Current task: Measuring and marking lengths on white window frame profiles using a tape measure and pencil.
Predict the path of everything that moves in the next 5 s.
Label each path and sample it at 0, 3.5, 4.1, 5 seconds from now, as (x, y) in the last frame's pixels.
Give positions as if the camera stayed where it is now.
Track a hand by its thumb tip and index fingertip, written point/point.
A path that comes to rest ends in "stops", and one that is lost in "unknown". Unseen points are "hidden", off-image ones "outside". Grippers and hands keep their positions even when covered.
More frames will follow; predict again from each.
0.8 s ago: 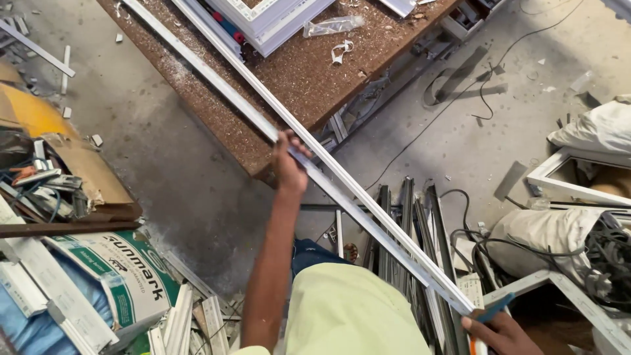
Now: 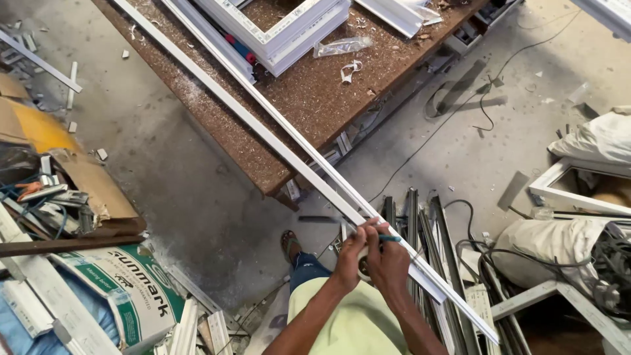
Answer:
long white window profile strip: (311, 153) (281, 110) (335, 133) (312, 131)
long white window profile strip: (271, 140) (271, 140) (253, 108) (242, 146)
white and orange tape measure: (365, 266) hidden (357, 215) (313, 250)
teal pencil: (388, 238) hidden hidden (380, 214)
left hand: (355, 228)/(377, 221) (240, 78)/(244, 75) (362, 190)/(359, 199) (311, 229)/(313, 222)
right hand: (372, 230)/(371, 234) (496, 287)/(489, 281) (449, 213)/(442, 210) (381, 199)/(386, 196)

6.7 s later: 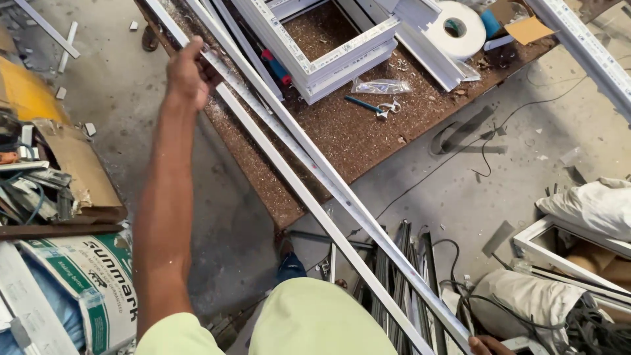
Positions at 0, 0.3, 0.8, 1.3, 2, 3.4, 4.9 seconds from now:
long white window profile strip: (291, 128) (291, 128) (273, 98) (271, 93) (296, 156) (348, 220) (350, 212)
long white window profile strip: (276, 160) (264, 126) (259, 127) stops
white and orange tape measure: (477, 345) (411, 288) (392, 266) (374, 245) (392, 273) outside outside
left hand: (199, 39)/(202, 49) (334, 171)/(348, 175) (257, 53)/(264, 52) (286, 102)/(295, 99) (342, 238)/(340, 235) (362, 256)/(368, 248) outside
right hand: (474, 334)/(475, 338) (404, 278)/(408, 284) (418, 304)/(417, 309) (369, 234)/(369, 244) (387, 263)/(387, 267) outside outside

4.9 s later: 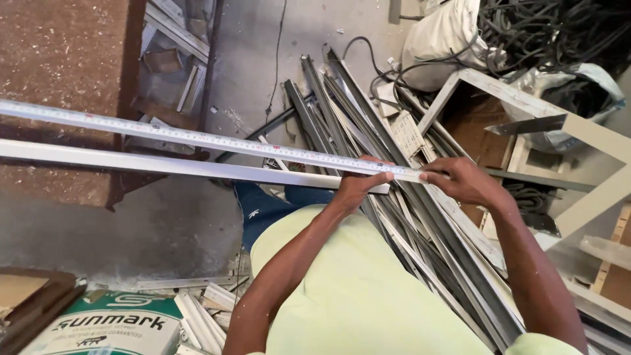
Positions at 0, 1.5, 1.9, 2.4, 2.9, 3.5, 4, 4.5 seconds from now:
long white window profile strip: (187, 139) (113, 130) (126, 135) (141, 140) (238, 153) (263, 155) (280, 146) (278, 143)
white and orange tape measure: (439, 177) (450, 188) hidden hidden hidden hidden (481, 154) (481, 156)
teal pencil: hidden hidden outside outside (474, 151) (470, 178) (491, 159) (490, 159)
left hand: (390, 176)/(386, 165) (425, 181)/(425, 181) unknown
right hand: (422, 179)/(422, 170) (327, 95)/(328, 84) outside (111, 9)/outside (451, 144)/(451, 136) (447, 168)/(441, 158) (468, 153)/(466, 143) (465, 153)/(471, 152)

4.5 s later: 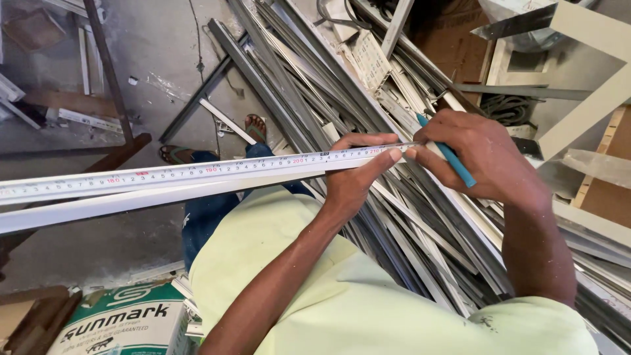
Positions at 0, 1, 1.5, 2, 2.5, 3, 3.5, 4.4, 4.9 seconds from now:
long white window profile strip: (177, 181) (157, 180) (162, 180) (162, 177) (160, 175) (158, 174) (156, 172) (153, 171) (156, 166)
white and orange tape measure: (434, 153) (435, 161) (429, 157) (429, 156) (426, 153) (423, 152) (422, 151) (421, 149) (429, 144)
teal pencil: (447, 151) (375, 210) (368, 203) (367, 201) (358, 199) (351, 196) (349, 195) stops
left hand: (391, 154)/(379, 146) (376, 159)/(388, 155) (370, 160)/(386, 149) (374, 161)/(384, 150) (365, 165)/(384, 145) (360, 159)/(384, 139) (352, 157)/(380, 137) (362, 154)/(378, 142) (369, 158)/(378, 143)
right hand: (414, 153)/(422, 146) (340, 187)/(345, 184) (337, 181)/(343, 178) (336, 179)/(341, 177) (324, 176)/(329, 177) (317, 175)/(323, 175) (314, 174)/(322, 174) stops

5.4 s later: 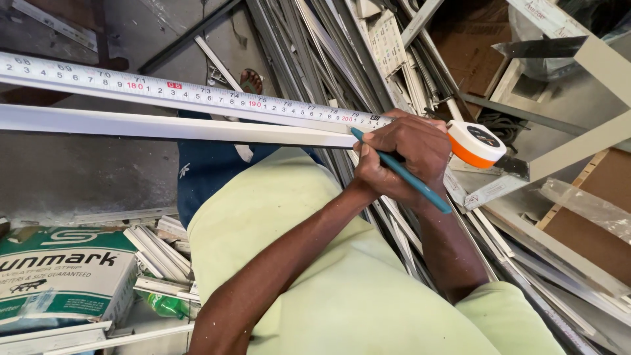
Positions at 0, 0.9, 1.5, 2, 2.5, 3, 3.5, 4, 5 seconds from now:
long white window profile strip: (177, 102) (178, 101) (177, 104) (177, 102) (177, 100) (177, 96) (176, 95) (176, 96) (159, 80)
white and orange tape measure: (476, 144) (477, 144) (472, 147) (472, 146) (471, 146) (470, 144) (468, 143) (465, 141) (421, 139)
teal pencil: (401, 171) (403, 168) (398, 173) (398, 172) (398, 172) (397, 168) (395, 167) (392, 167) (439, 144)
left hand: (409, 147)/(417, 133) (406, 146)/(414, 138) (413, 154)/(411, 139) (405, 150)/(405, 145) (409, 151)/(405, 143) (405, 152)/(402, 148) (407, 152)/(401, 151) (405, 151)/(401, 144) (409, 123)/(407, 125)
right hand: (362, 147)/(373, 146) (364, 146)/(375, 146) (360, 149)/(371, 148) (359, 148)/(371, 149) (359, 148)/(374, 150) (357, 146)/(375, 151) (356, 147)/(374, 151) (354, 148)/(367, 149) (407, 137)/(415, 116)

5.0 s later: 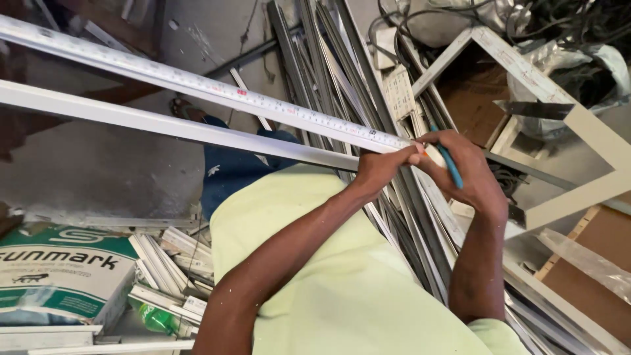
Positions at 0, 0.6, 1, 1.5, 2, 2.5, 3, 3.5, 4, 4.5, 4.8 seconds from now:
long white window profile strip: (197, 92) outside (32, 28) (142, 52) (142, 52) (142, 52) (156, 68) (137, 53) (239, 91) hidden hidden
long white window profile strip: (177, 128) (177, 128) (177, 128) outside (85, 112) (218, 143) (187, 90) (166, 68) (258, 96) hidden hidden
white and orange tape measure: (432, 156) (432, 153) (434, 132) (346, 167) (352, 210) (356, 279) (410, 286) (470, 200) (510, 180) outside outside
teal pencil: (448, 161) (455, 160) (456, 138) (358, 173) (363, 215) (366, 287) (424, 284) (487, 199) (526, 176) outside outside
left hand: (420, 146)/(418, 148) (166, 102)/(215, 82) outside outside outside (338, 143)/(341, 85) (299, 126)/(318, 108) (247, 98)/(245, 72) (226, 75)/(239, 50) (355, 30)/(340, 21) outside
right hand: (420, 152)/(427, 136) (420, 156)/(425, 152) (426, 147)/(418, 133) (331, 169)/(335, 165) (344, 209)/(350, 204) (350, 277)/(348, 274) (408, 268)/(404, 270) (473, 182)/(463, 190) (508, 154)/(499, 171) outside outside

